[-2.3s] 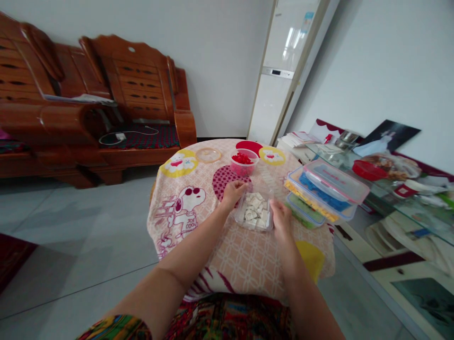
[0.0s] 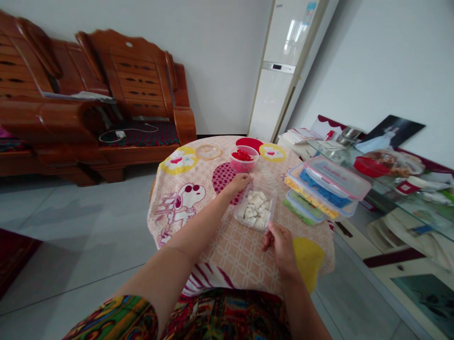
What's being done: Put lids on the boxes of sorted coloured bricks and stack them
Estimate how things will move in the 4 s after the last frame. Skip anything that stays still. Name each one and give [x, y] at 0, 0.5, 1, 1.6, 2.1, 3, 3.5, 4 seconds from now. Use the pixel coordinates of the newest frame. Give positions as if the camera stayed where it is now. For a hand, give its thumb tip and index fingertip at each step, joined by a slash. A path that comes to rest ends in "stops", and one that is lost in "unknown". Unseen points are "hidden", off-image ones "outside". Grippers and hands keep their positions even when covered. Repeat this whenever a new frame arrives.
clear square box of white bricks: [255, 208] [256, 207] [265, 181] [270, 176] [273, 175] [279, 171] stops
round pink tub of red bricks: [244, 159] [244, 159] [244, 159] [244, 159] [244, 159] [256, 197] [253, 194] [253, 195]
left hand: [254, 179]/[248, 183] [249, 179]/[245, 189] [251, 182]/[249, 186] [265, 183]/[260, 173] unknown
right hand: [270, 222]/[267, 237] [271, 222]/[268, 238] [273, 191]/[270, 196] [266, 195]/[264, 193] [265, 198]/[262, 197] [275, 201]/[272, 198] stops

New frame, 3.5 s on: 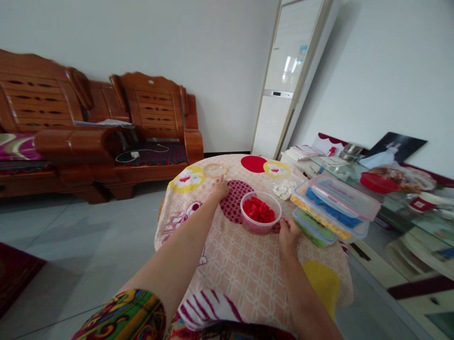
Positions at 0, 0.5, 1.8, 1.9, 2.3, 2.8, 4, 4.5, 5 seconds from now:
round clear lid with orange rim: [215, 170] [216, 170] [262, 206] stops
left hand: [228, 188]/[227, 185] [220, 173]/[222, 166] [245, 197]/[245, 191] [245, 197]/[245, 191] [246, 198]/[244, 189] [244, 197]/[246, 188] [244, 197]/[248, 192] stops
right hand: [280, 219]/[277, 217] [281, 219]/[277, 217] [296, 217]/[287, 210] [293, 217]/[287, 208] [281, 209]/[281, 202] [277, 210]/[277, 195] [278, 209]/[273, 194] [283, 212]/[276, 197] [277, 227]/[278, 199]

